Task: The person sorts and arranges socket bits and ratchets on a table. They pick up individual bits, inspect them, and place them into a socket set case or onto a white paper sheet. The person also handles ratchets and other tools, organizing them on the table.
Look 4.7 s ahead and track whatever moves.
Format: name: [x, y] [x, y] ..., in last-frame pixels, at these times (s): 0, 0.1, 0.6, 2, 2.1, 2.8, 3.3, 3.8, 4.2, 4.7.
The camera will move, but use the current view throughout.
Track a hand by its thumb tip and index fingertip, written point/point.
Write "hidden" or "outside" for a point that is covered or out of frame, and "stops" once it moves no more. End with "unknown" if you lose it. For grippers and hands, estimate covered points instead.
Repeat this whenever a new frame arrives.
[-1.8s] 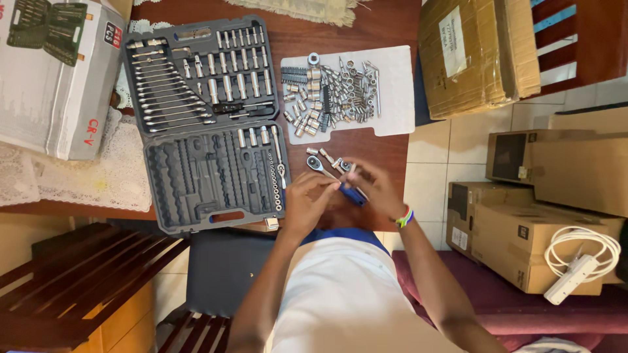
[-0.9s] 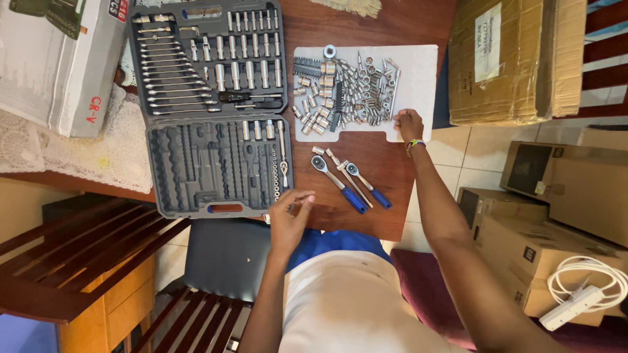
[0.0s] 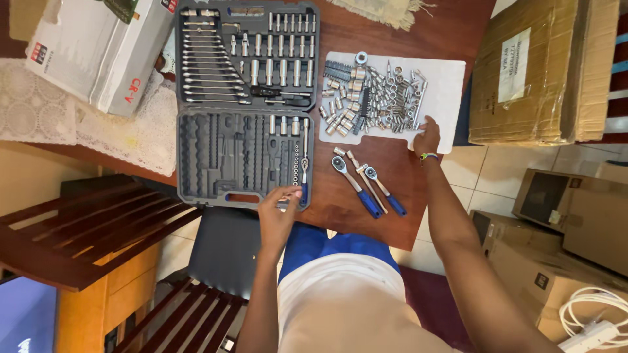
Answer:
small chrome socket: hidden hidden hidden [321, 169] [321, 187] [339, 205] [348, 204] [353, 196] [361, 180] [424, 119]
left hand: [298, 193]/[298, 188] [284, 190]/[287, 185] [288, 180]/[286, 177] [313, 171]/[316, 169] [315, 189]/[318, 183] [332, 204]/[335, 198] [339, 204]/[341, 195] [344, 196]/[346, 190] [355, 182]/[356, 171] [343, 175]/[342, 163]
right hand: [422, 133]/[426, 113] [424, 137]/[427, 114] [396, 185]/[399, 175] [345, 194]/[344, 184] [334, 201]/[333, 188] [337, 211]/[346, 204] [347, 211]/[356, 202] [352, 204]/[360, 195] [363, 186]/[365, 175] [425, 116]/[425, 115]

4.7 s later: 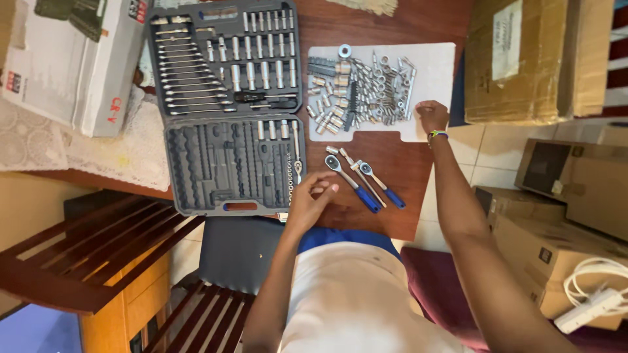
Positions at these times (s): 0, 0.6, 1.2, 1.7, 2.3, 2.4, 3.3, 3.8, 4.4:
small chrome socket: hidden hidden hidden hidden [306, 198] [308, 200] [324, 229] [331, 229] [341, 232]
left hand: [336, 188]/[334, 175] [284, 195]/[279, 189] [289, 149]/[286, 149] [288, 148]/[290, 149] [302, 199]/[301, 193] [305, 204]/[303, 196] [318, 225]/[321, 219] [325, 234]/[325, 227] [331, 230]/[334, 225]
right hand: [418, 106]/[419, 105] [419, 119]/[421, 114] [383, 187]/[384, 184] [366, 189]/[365, 185] [313, 206]/[312, 193] [316, 204]/[314, 198] [323, 238]/[330, 233] [336, 235]/[338, 225] [342, 238]/[346, 230]

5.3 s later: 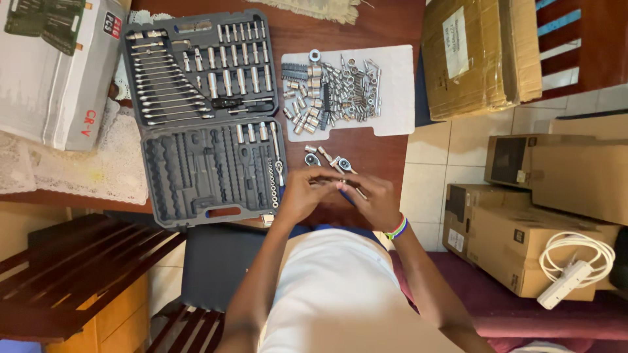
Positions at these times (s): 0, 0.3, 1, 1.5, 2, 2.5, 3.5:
small chrome socket: [343, 182] [378, 126] [384, 94] [382, 96] [381, 100] [382, 92] [382, 99]
left hand: [339, 185]/[340, 174] [344, 189]/[342, 166] [316, 198]/[310, 182] [319, 195]/[314, 178] [320, 193]/[315, 177] [319, 194]/[314, 178] [312, 194]/[307, 178]
right hand: [343, 188]/[345, 177] [380, 125]/[381, 124] [386, 92]/[389, 90] [383, 98]/[386, 96] [382, 106]/[383, 103] [381, 96]/[384, 90] [382, 104]/[382, 95]

